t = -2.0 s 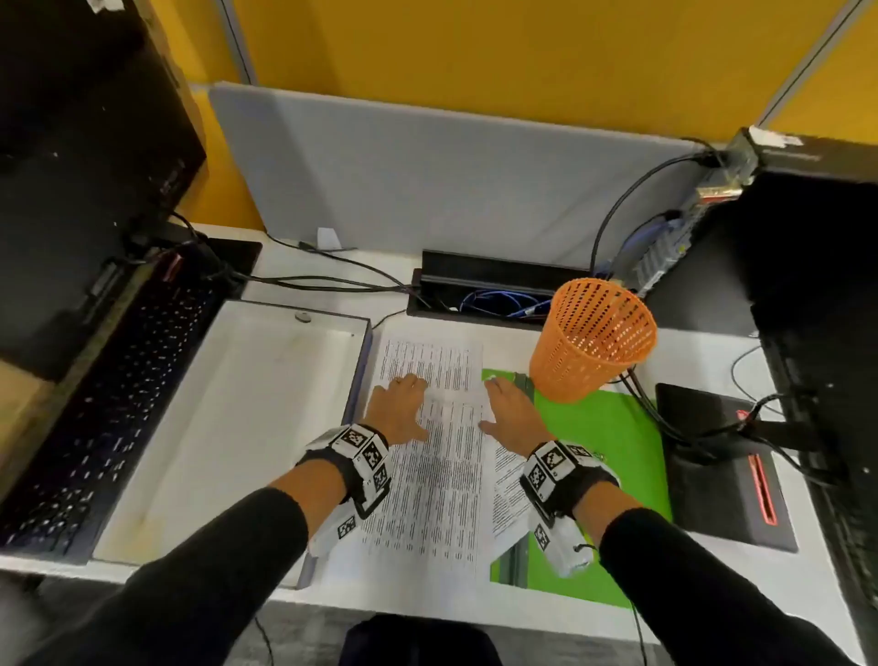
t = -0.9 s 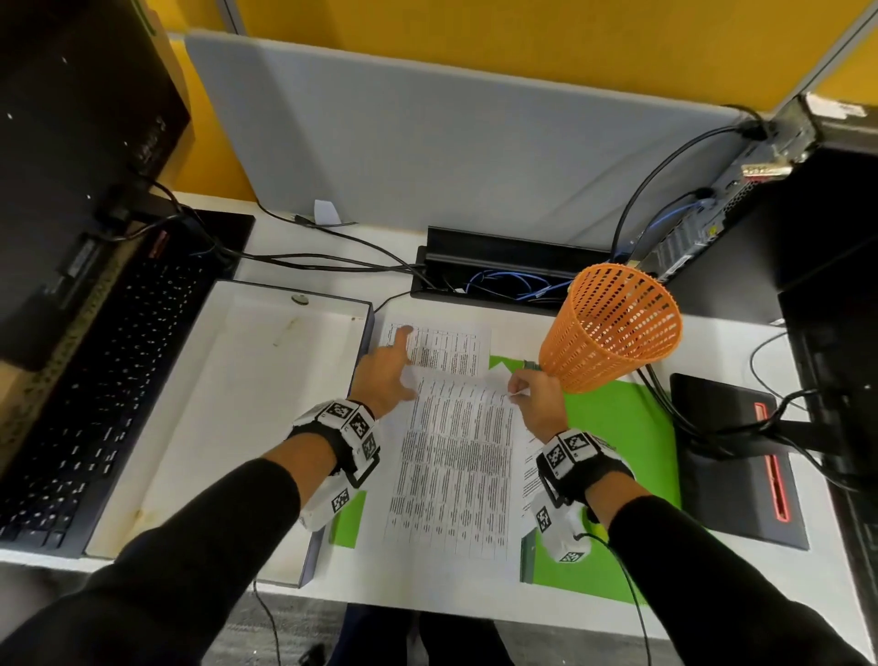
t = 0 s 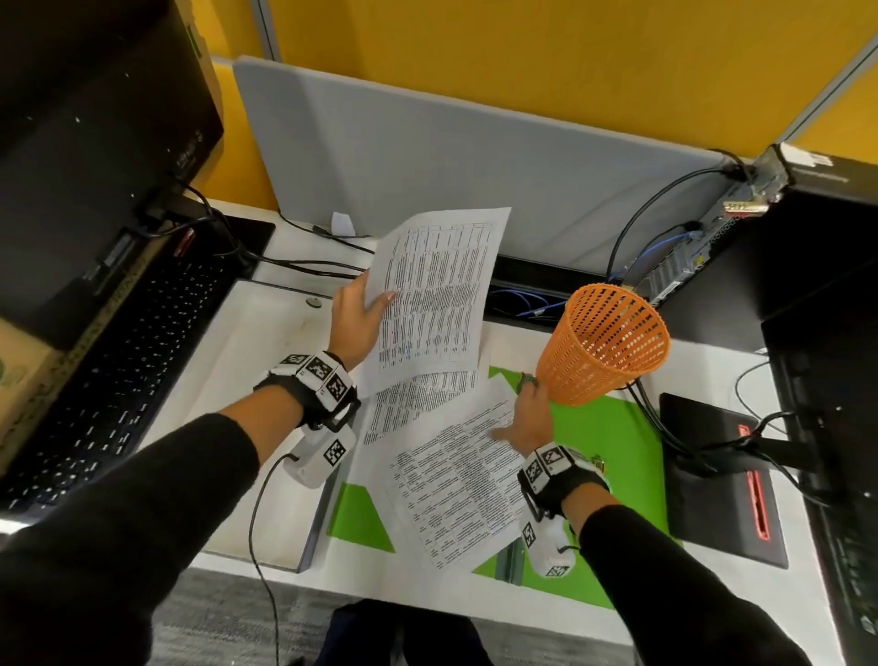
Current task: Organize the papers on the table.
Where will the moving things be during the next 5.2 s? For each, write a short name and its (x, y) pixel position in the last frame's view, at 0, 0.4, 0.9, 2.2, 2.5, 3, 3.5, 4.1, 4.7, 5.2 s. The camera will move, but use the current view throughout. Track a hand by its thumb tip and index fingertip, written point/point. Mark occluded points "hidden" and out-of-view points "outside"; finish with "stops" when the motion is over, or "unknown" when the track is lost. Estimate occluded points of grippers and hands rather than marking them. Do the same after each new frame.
printed paper sheet: (432, 295) (431, 296) (421, 279) hidden hidden hidden hidden hidden hidden hidden
printed paper sheet: (453, 477) (452, 477) (438, 360) (429, 322) (441, 311) (451, 289) (442, 295) (363, 278) (348, 255) (329, 255)
printed paper sheet: (416, 400) (416, 400) (416, 400) (416, 400) (416, 400) (416, 400) (416, 400) (416, 413) (457, 400) (486, 400)
left hand: (392, 288)/(388, 277) (390, 288)/(387, 273) (401, 300)/(408, 295) (384, 298)/(386, 280) (388, 286)/(393, 269) (394, 290)/(395, 272) (387, 278)/(392, 261) (308, 276)/(312, 259) (294, 259)/(292, 242) (281, 261)/(282, 244)
right hand: (485, 433)/(526, 389) (503, 432)/(525, 404) (454, 288)/(460, 291) (506, 274)/(521, 259) (500, 304)/(504, 287) (505, 308)/(514, 285) (498, 331)/(502, 324) (433, 425)/(488, 402) (524, 396)/(526, 378) (544, 389)/(539, 378)

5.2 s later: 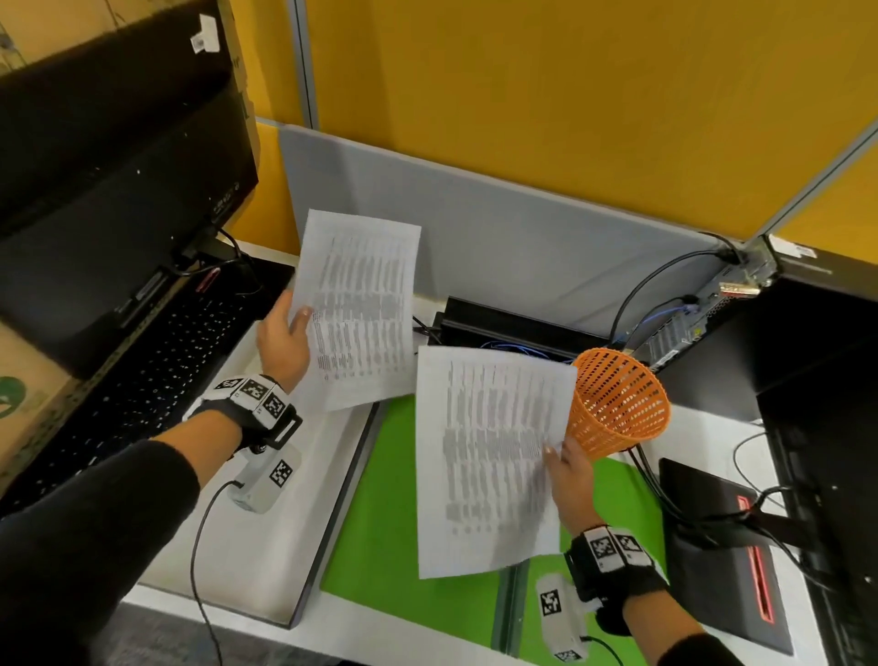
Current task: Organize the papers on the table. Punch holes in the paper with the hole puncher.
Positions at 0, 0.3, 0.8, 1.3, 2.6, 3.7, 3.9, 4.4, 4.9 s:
printed paper sheet: (357, 310) (432, 263) hidden hidden hidden hidden hidden hidden hidden
printed paper sheet: (491, 456) (442, 383) (444, 359) (467, 364) (481, 418) (456, 415) (455, 407) (453, 363) (470, 339)
hole puncher with yellow-green handles: (604, 583) (604, 583) (604, 583) hidden (616, 587) (529, 424) (524, 414) (538, 445) (425, 497)
left hand: (304, 307)/(306, 292) (376, 340)/(377, 322) (375, 315)/(404, 324) (406, 368)/(401, 345) (410, 409)/(409, 379) (401, 413)/(403, 383) (407, 416)/(411, 388) (404, 370)/(410, 350) (423, 348)/(423, 328)
right hand: (547, 448)/(542, 436) (502, 387)/(500, 386) (503, 353)/(521, 340) (502, 386)/(516, 367) (560, 528)/(570, 518) (508, 432)/(512, 401) (504, 419)/(508, 397) (515, 446)/(527, 427) (412, 525)/(411, 516)

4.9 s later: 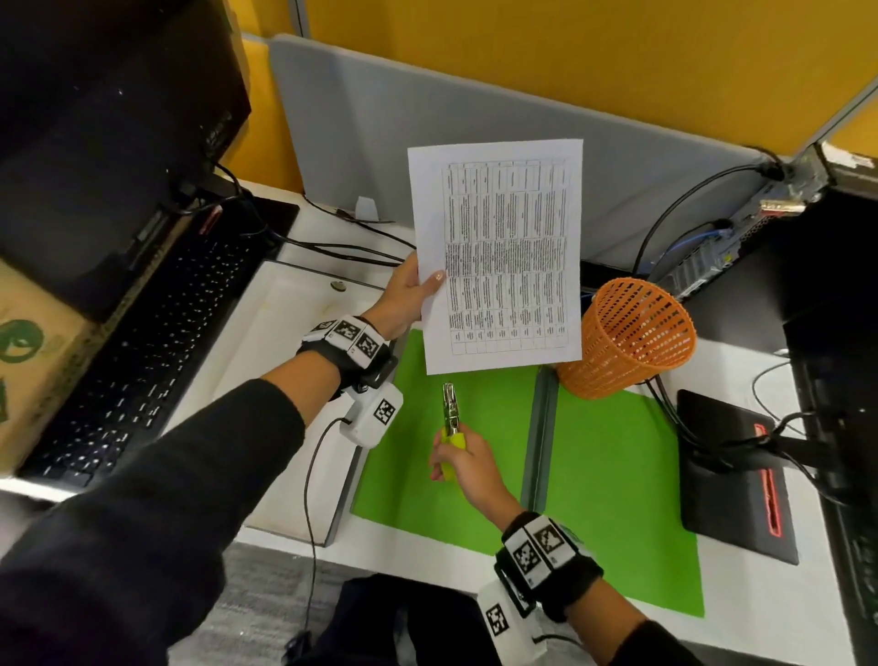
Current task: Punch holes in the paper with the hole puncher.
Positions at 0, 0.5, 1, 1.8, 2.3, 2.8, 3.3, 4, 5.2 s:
printed paper sheet: (499, 257) (501, 274) (501, 281) (498, 281) (497, 287) (496, 294) (495, 307) stops
hole puncher with yellow-green handles: (453, 423) (451, 419) (453, 423) (453, 431) (451, 428) (451, 431) (448, 439) (449, 445) (451, 446)
left hand: (441, 281)/(440, 261) (443, 298)/(442, 274) (444, 303)/(444, 279) (443, 305)/(442, 281) (441, 309)/(441, 286) (442, 316)/(442, 293) (443, 326)/(444, 304) stops
right hand: (436, 454)/(434, 445) (436, 451)/(434, 448) (438, 452)/(434, 447) (438, 461)/(436, 451) (440, 463)/(439, 455) (441, 473)/(445, 461) (445, 476)/(444, 471) (435, 479)/(432, 468) (445, 474)/(449, 408)

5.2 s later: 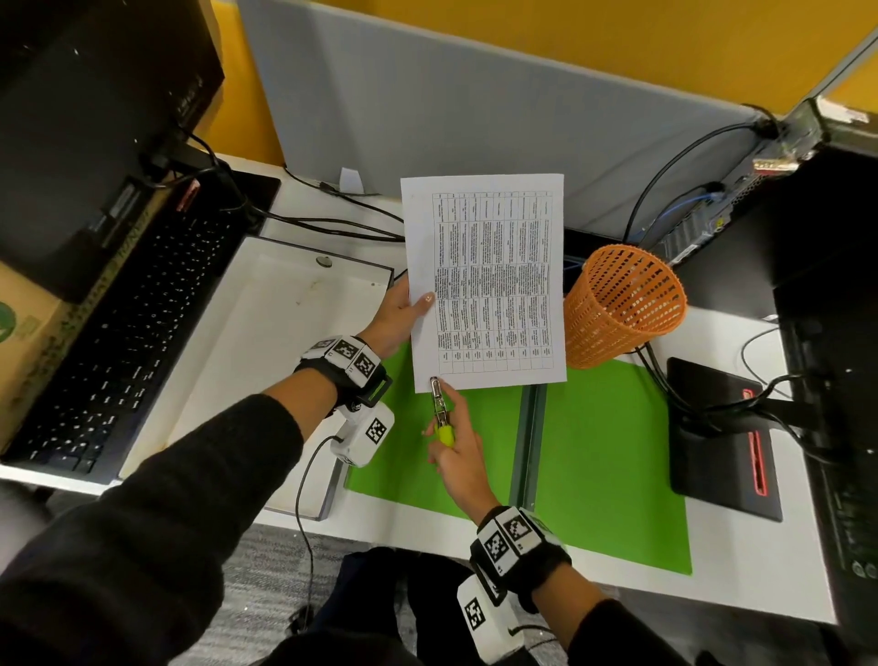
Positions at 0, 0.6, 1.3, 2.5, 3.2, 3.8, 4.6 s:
printed paper sheet: (486, 282) (481, 276) (477, 276) (464, 274) (467, 275) (469, 281) (474, 285)
hole puncher with yellow-green handles: (442, 419) (445, 417) (444, 414) (473, 422) stops
left hand: (431, 300)/(434, 279) (428, 300)/(429, 280) (424, 301)/(423, 282) (413, 296)/(415, 277) (414, 299)/(416, 278) (416, 303)/(418, 282) (422, 305)/(422, 285)
right hand: (436, 446)/(439, 380) (438, 435)/(441, 393) (437, 440)/(449, 374) (462, 446)/(469, 411) (468, 449)/(462, 435) (464, 460)/(461, 436) (468, 451)/(467, 436)

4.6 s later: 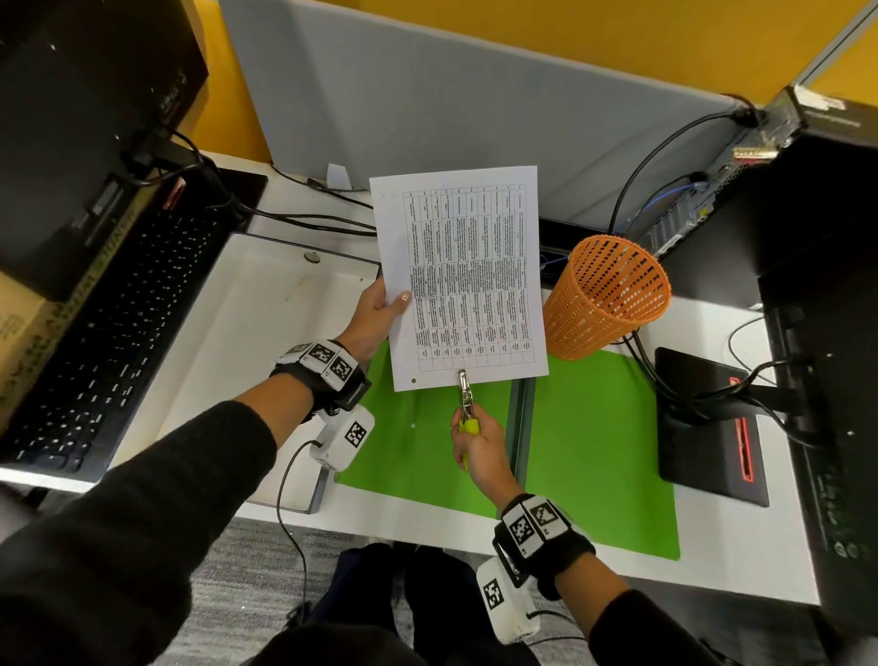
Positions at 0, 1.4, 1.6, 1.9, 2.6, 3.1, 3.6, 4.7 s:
printed paper sheet: (461, 277) (458, 276) (459, 274) (453, 275) (441, 276) stops
hole puncher with yellow-green handles: (466, 411) (464, 407) (467, 406) (473, 406) (499, 405) stops
left hand: (409, 298)/(409, 278) (405, 296)/(408, 277) (405, 295)/(408, 275) (401, 295)/(405, 277) (387, 296)/(392, 275) stops
right hand: (458, 443)/(456, 427) (455, 439)/(466, 370) (458, 437)/(465, 371) (464, 438)/(473, 374) (481, 431)/(477, 413) (487, 446)/(485, 427) (489, 442)/(486, 429) (484, 443)/(484, 419)

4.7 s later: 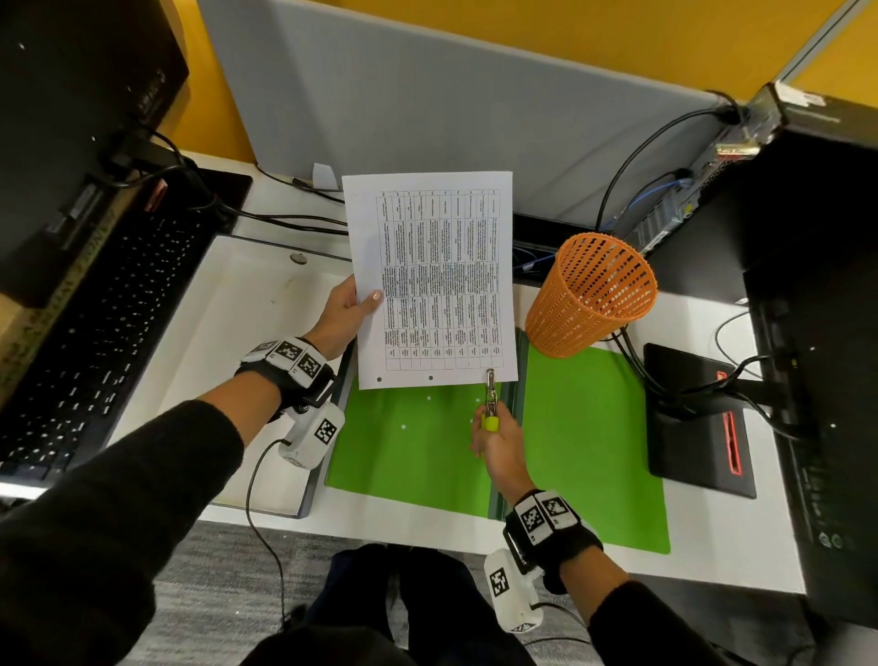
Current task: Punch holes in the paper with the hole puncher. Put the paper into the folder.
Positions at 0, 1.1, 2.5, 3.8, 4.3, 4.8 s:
printed paper sheet: (432, 279) (425, 279) (428, 289) (455, 281) (347, 304) (258, 372)
hole puncher with yellow-green handles: (491, 406) (492, 406) (580, 419) hidden (563, 436) (563, 436)
left hand: (378, 297)/(382, 278) (373, 298)/(378, 281) (375, 301)/(378, 283) (383, 311)/(385, 289) (275, 295)/(277, 287) (187, 389)/(190, 368)
right hand: (474, 442)/(473, 419) (481, 434)/(491, 377) (565, 436)/(584, 425) (508, 312)/(502, 306) (417, 307)/(413, 300) (316, 384)/(311, 368)

